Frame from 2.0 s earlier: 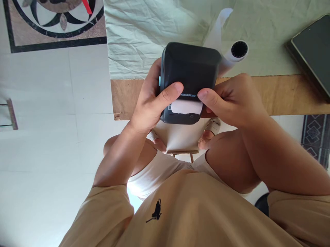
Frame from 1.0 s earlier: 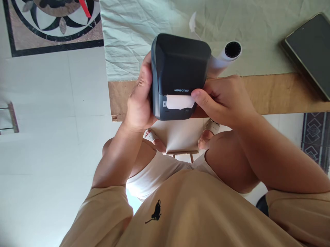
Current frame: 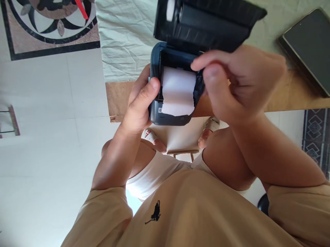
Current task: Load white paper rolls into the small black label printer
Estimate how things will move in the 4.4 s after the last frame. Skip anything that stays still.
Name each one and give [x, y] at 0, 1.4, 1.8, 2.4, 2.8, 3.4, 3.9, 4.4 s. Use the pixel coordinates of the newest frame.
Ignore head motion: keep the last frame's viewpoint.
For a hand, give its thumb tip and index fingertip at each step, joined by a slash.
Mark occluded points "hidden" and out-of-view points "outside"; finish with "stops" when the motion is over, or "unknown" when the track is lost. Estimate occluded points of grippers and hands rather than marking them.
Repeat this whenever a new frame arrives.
white paper roll with wide black core: [221, 56] [221, 56] [221, 56] [221, 68] [220, 67] [220, 67] [226, 62] [187, 72]
white paper roll with narrow core: [178, 84] [286, 25] [257, 34] stops
left hand: [152, 75]/[174, 59] [155, 69]/[166, 59] [153, 69]/[165, 59] [152, 67]/[166, 57] [148, 67]/[165, 58] [154, 69]/[166, 57] [151, 67]/[166, 56] [163, 86]/[168, 58]
right hand: [211, 69]/[192, 72] [252, 47]/[270, 21] [240, 65]/[255, 21] [214, 82]/[217, 55] [220, 81]/[215, 53] [219, 79]/[216, 48] [218, 78]/[220, 41] [193, 81]/[191, 73]

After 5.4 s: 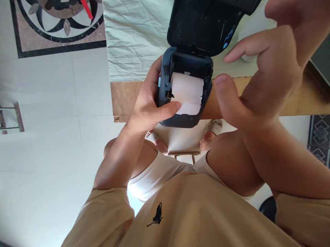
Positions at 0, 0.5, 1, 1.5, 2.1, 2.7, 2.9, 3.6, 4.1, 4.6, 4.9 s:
white paper roll with wide black core: [187, 89] hidden hidden hidden hidden hidden hidden hidden [189, 83] [191, 90] [193, 96]
left hand: [177, 106]/[177, 58] [172, 93]/[173, 56] [172, 86]/[173, 60] [174, 83]/[174, 59] [152, 65]/[175, 47] [150, 65]/[172, 70] [152, 66]/[166, 86] [149, 63]/[175, 71] [169, 70]/[176, 81] [179, 81]/[185, 78] [181, 84]/[189, 80]
right hand: [224, 75]/[220, 67] [201, 93]/[205, 49] [196, 96]/[199, 50] [191, 94]/[197, 54] [196, 98]/[204, 45] [193, 97]/[200, 51] [193, 97]/[200, 50] [189, 111]/[203, 51] [246, 62]/[249, 38] [206, 86]/[207, 74] [197, 103]/[198, 80]

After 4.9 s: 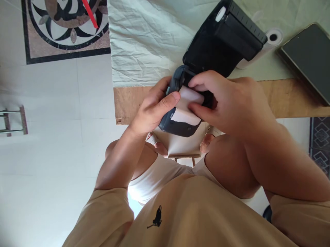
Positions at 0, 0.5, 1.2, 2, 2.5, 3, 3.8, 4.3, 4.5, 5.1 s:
small black label printer: [187, 93] [182, 89] [181, 88] [181, 88] [179, 88] [181, 88] stops
white paper roll with wide black core: [190, 100] [201, 87] [221, 65] [221, 68] [219, 71] [219, 71] [223, 72] [220, 72] stops
white paper roll with narrow core: [266, 44] [266, 44] [266, 44] [266, 44] [266, 44] [266, 44] [266, 44] [266, 44] [261, 47] [250, 56]
left hand: [178, 91]/[186, 86] [166, 84]/[177, 82] [164, 81]/[173, 80] [165, 81]/[173, 79] [163, 83]/[171, 80] [165, 82]/[175, 79] stops

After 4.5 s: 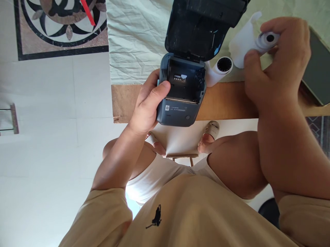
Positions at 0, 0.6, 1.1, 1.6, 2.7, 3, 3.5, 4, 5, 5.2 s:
white paper roll with narrow core: [259, 46] [249, 55] [252, 61] [252, 60] [249, 59] stops
right hand: [255, 59]/[262, 30] [247, 72]/[245, 40] [234, 68]/[244, 58] [239, 69]/[249, 46] [237, 68]/[240, 51] [237, 70]/[239, 53] [241, 70]/[239, 53] [240, 73]/[238, 54] stops

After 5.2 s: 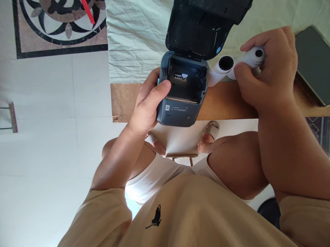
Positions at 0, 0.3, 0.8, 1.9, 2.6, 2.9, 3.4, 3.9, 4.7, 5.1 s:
left hand: [168, 79]/[175, 75] [167, 79]/[175, 75] [168, 79]/[175, 75] [167, 79]/[175, 76] [165, 80]/[174, 75] [165, 80]/[174, 76] [166, 79]/[175, 75] [163, 81]/[175, 76] [161, 79]/[176, 76] [160, 79]/[178, 67]

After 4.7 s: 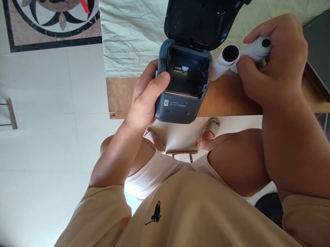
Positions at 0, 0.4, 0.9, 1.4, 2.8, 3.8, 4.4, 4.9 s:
left hand: [158, 71]/[174, 68] [156, 70]/[177, 58] [156, 70]/[177, 60] [166, 78]/[181, 55] [166, 79]/[182, 59] [164, 80]/[179, 61] [164, 80]/[179, 62] [164, 79]/[175, 69]
right hand: [245, 65]/[243, 46] [246, 65]/[244, 45] [246, 65]/[243, 46] [248, 63]/[244, 45] [247, 63]/[242, 45] [248, 65]/[243, 45] [246, 65]/[241, 45] [255, 66]/[246, 43]

